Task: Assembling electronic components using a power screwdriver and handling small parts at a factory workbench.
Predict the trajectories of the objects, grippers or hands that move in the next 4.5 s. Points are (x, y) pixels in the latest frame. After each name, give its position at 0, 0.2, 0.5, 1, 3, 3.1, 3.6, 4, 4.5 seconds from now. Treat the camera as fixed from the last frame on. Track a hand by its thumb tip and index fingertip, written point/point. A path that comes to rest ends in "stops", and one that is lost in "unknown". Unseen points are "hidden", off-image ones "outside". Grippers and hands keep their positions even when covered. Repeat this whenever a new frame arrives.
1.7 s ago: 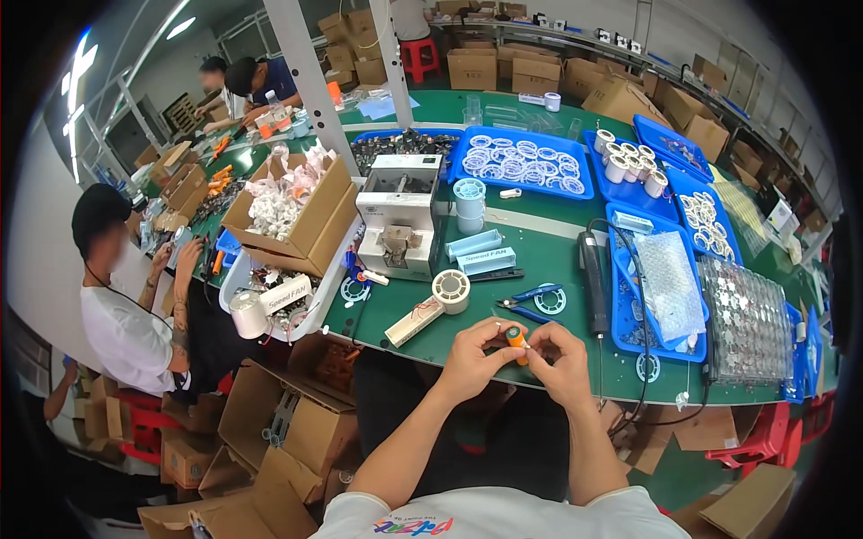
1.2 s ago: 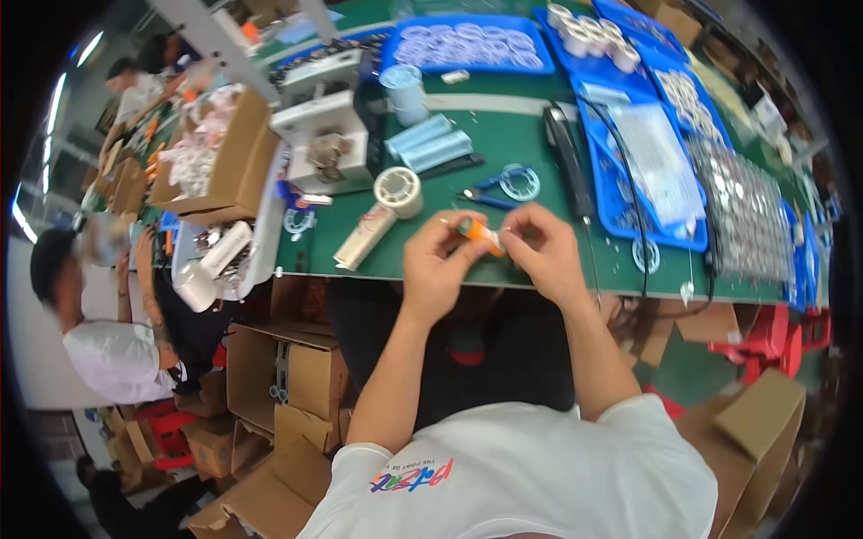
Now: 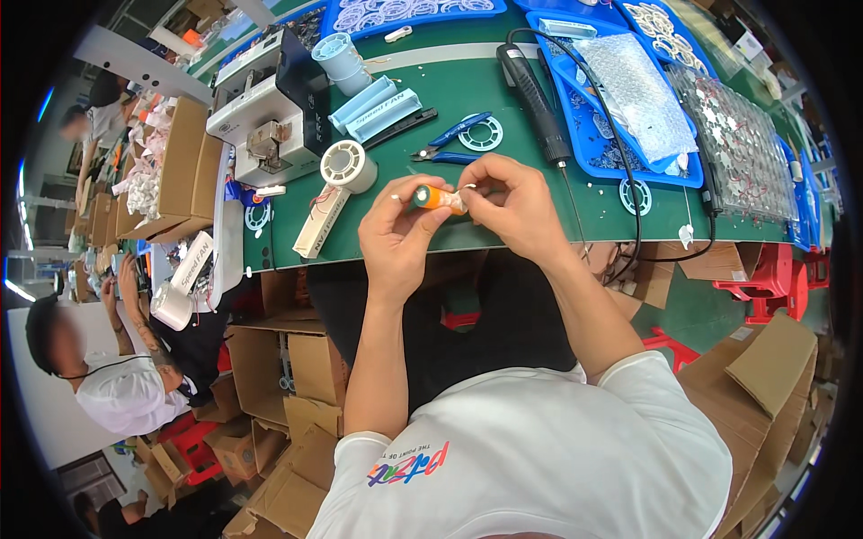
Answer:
orange cylindrical battery: (438, 199) (424, 193) (451, 193) (452, 189) (419, 197) (424, 195) stops
white adhesive tape strip: hidden hidden hidden hidden (446, 191) (453, 192) (455, 191) (454, 203) (463, 201)
left hand: (448, 213)/(441, 184) (436, 209)/(422, 177) (456, 205)/(445, 177) (454, 197)/(444, 171) (414, 201)/(410, 162) (420, 201)/(416, 163) (428, 203)/(423, 164) (436, 206)/(428, 168) (429, 200)/(422, 168)
right hand: (469, 206)/(463, 193) (464, 210)/(460, 194) (477, 207)/(473, 201) (476, 202)/(474, 200) (454, 217)/(453, 213) (455, 218)/(453, 215) (460, 206)/(458, 200) (461, 214)/(459, 204) (460, 213)/(464, 209)

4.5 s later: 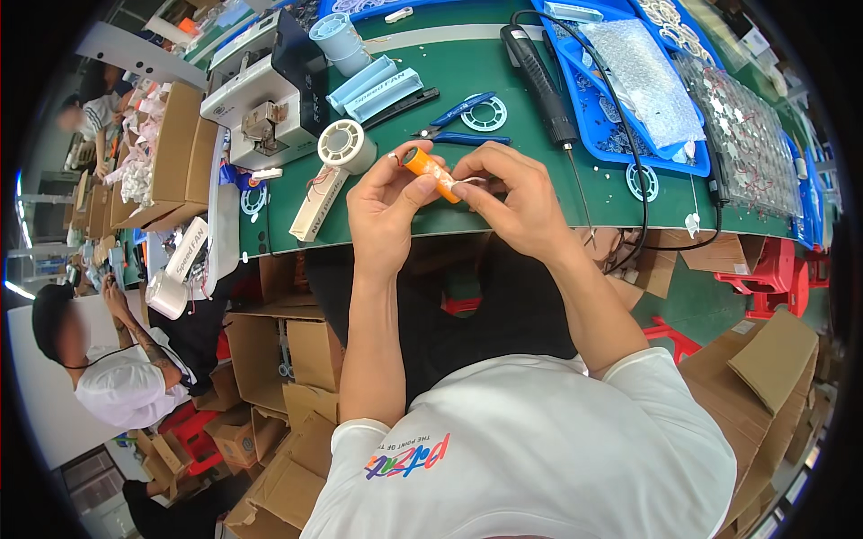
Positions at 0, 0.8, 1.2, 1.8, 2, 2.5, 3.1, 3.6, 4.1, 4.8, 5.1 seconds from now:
orange cylindrical battery: (433, 174) (430, 170) (428, 170) (438, 178) (437, 173) (459, 170) (363, 295) hidden hidden hidden hidden
white adhesive tape strip: (467, 181) (466, 185) (474, 183) (462, 181) (458, 181) hidden hidden (492, 161) (466, 225) hidden hidden
left hand: (431, 180)/(425, 147) (423, 171)/(418, 142) (423, 172)/(418, 142) (441, 185)/(434, 150) (439, 181)/(431, 145) (460, 179)/(450, 144) (365, 307)/(361, 279) (383, 295)/(376, 274) (445, 252)/(440, 244) (148, 208)/(149, 207) (132, 177)/(133, 168)
right hand: (464, 193)/(468, 188) (468, 195)/(473, 191) (472, 197)/(473, 190) (475, 208)/(473, 205) (469, 195)/(470, 192) (480, 181)/(484, 181) (519, 160)/(518, 164) (499, 164)/(494, 159) (490, 212)/(485, 206) (502, 182)/(492, 182) (500, 190)/(490, 191)

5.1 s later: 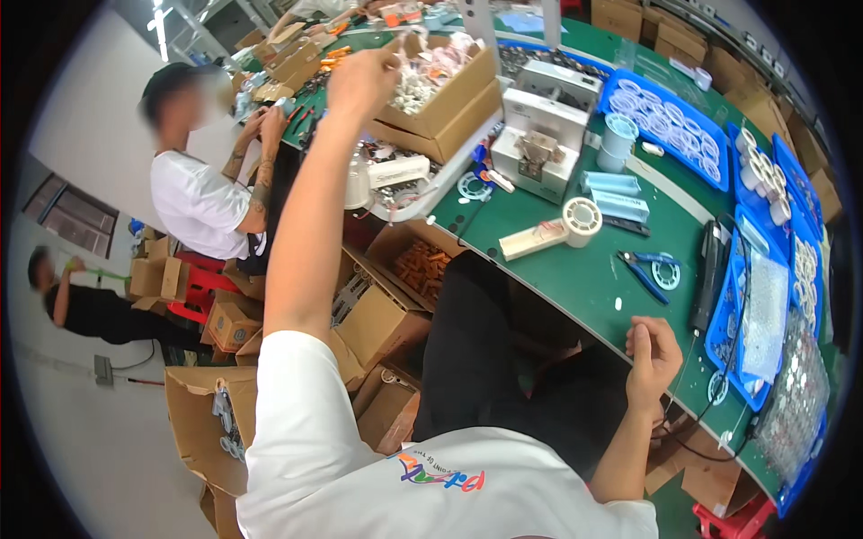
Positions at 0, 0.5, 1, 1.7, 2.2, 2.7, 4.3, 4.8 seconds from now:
cream fan head with wires: (581, 222) (581, 222) (590, 264) (618, 305) (621, 310) (633, 302) (638, 311) (643, 311)
cream fan handle housing: (533, 239) (533, 239) (560, 242) (653, 281) (656, 297) (658, 308) (664, 326) (669, 332)
black power screwdriver: (709, 275) (709, 275) (709, 275) (709, 275) (709, 275) (707, 265) hidden (802, 392)
round cream fan grille: (583, 216) (583, 216) (601, 275) hidden hidden hidden hidden hidden
left hand: (384, 73)/(386, 66) (496, 192)/(490, 165) (547, 249)/(574, 227) (620, 304)/(639, 284) (617, 315)/(619, 307) (624, 320)/(630, 316) (628, 327)/(630, 322) (631, 327)/(627, 323)
right hand: (639, 327)/(633, 323) (631, 335)/(627, 337) (642, 347)/(647, 342) (636, 314)/(639, 290) (647, 324)/(647, 291) (704, 283)/(716, 268) unknown

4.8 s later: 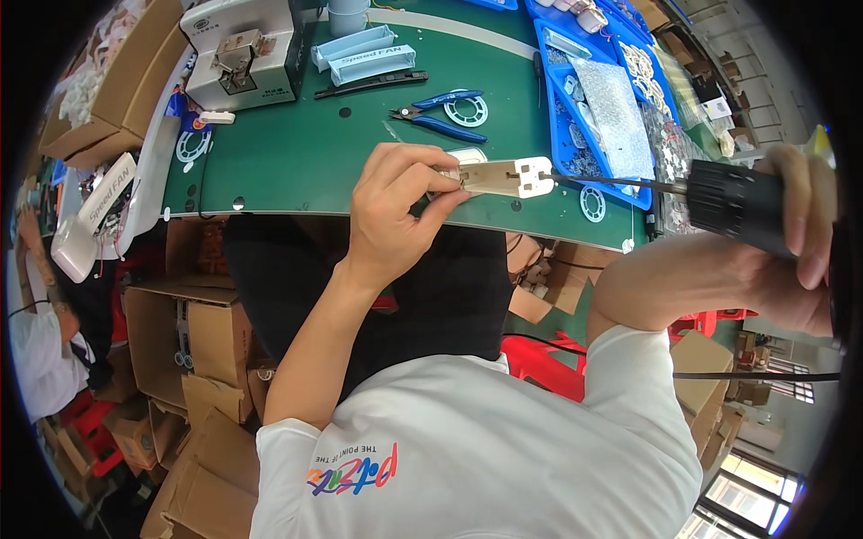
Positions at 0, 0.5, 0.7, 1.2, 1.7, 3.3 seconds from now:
cream fan handle housing: (508, 177) (490, 173) (485, 172) (485, 172) (500, 183) (510, 178)
black power screwdriver: (748, 206) (796, 225) (746, 176) (760, 190) (771, 233) (699, 197)

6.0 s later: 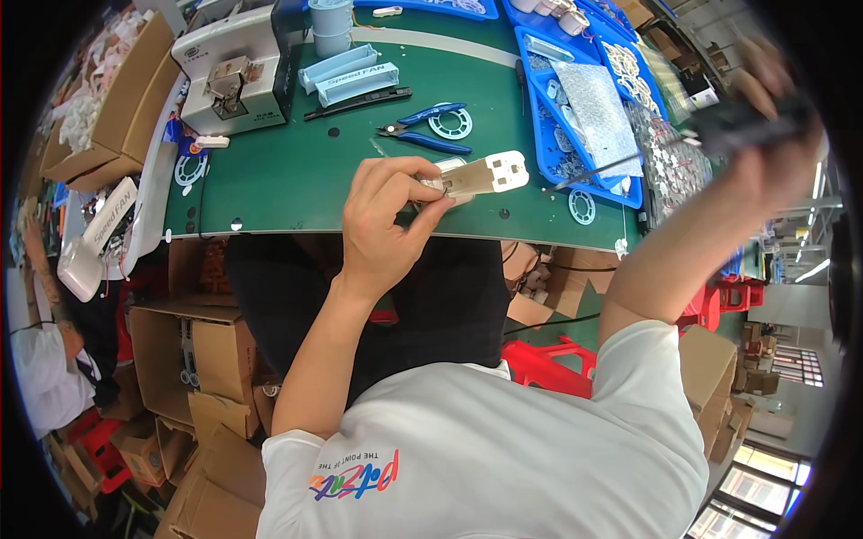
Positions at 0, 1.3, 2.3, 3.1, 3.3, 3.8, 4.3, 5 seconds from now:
cream fan head with wires: (446, 177) (401, 176) (317, 170) (326, 183) (410, 233) (421, 252) (436, 251) (393, 231)
cream fan handle housing: (483, 177) (492, 190) (472, 335) hidden hidden hidden hidden hidden
black power screwdriver: (748, 124) (501, 101) stops
clear plastic fan sleeve: hidden hidden hidden hidden (424, 253) (442, 271) (454, 275) (432, 289)
round cream fan grille: hidden (400, 171) hidden hidden (401, 218) (415, 243) (430, 242) (375, 216)
left hand: (439, 204)/(433, 202) (441, 196)/(413, 121) (325, 138)/(312, 122) (331, 169)/(315, 123) (418, 243)/(415, 151) (448, 303)/(431, 172) (481, 308)/(440, 163) (415, 275)/(387, 171)

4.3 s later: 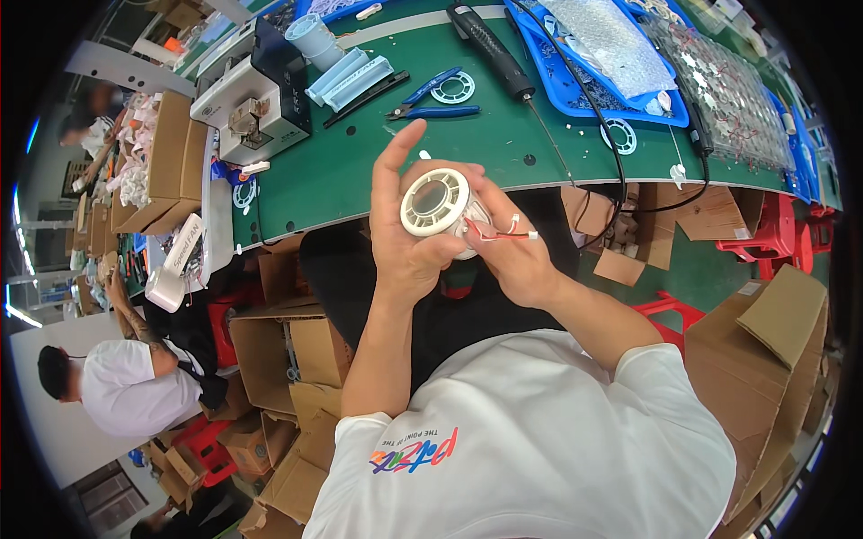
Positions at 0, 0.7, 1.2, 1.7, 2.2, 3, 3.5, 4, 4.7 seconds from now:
cream fan head with wires: (442, 209) (378, 199) (350, 152) (331, 150) (351, 152) (416, 196) (415, 179) (397, 155) (381, 149)
clear plastic fan sleeve: (467, 229) (461, 248) (608, 231) (818, 381) hidden hidden hidden hidden hidden
round cream fan grille: (434, 202) (357, 191) (332, 143) hidden hidden (419, 192) (418, 167) outside hidden
left hand: (468, 252)/(427, 128) (383, 231)/(377, 151) (352, 135)/(347, 117) (335, 128)/(341, 127) (354, 129)/(356, 128) (454, 213)/(416, 177) (451, 197)/(423, 169) (435, 163)/(404, 140) (406, 151)/(391, 123)
right hand: (466, 236)/(443, 179) (459, 276)/(452, 233) (602, 263)/(609, 220) (818, 371)/(823, 369) (772, 398)/(773, 394) (400, 220)/(405, 163) (419, 154)/(426, 146) outside (447, 129)/(450, 131)

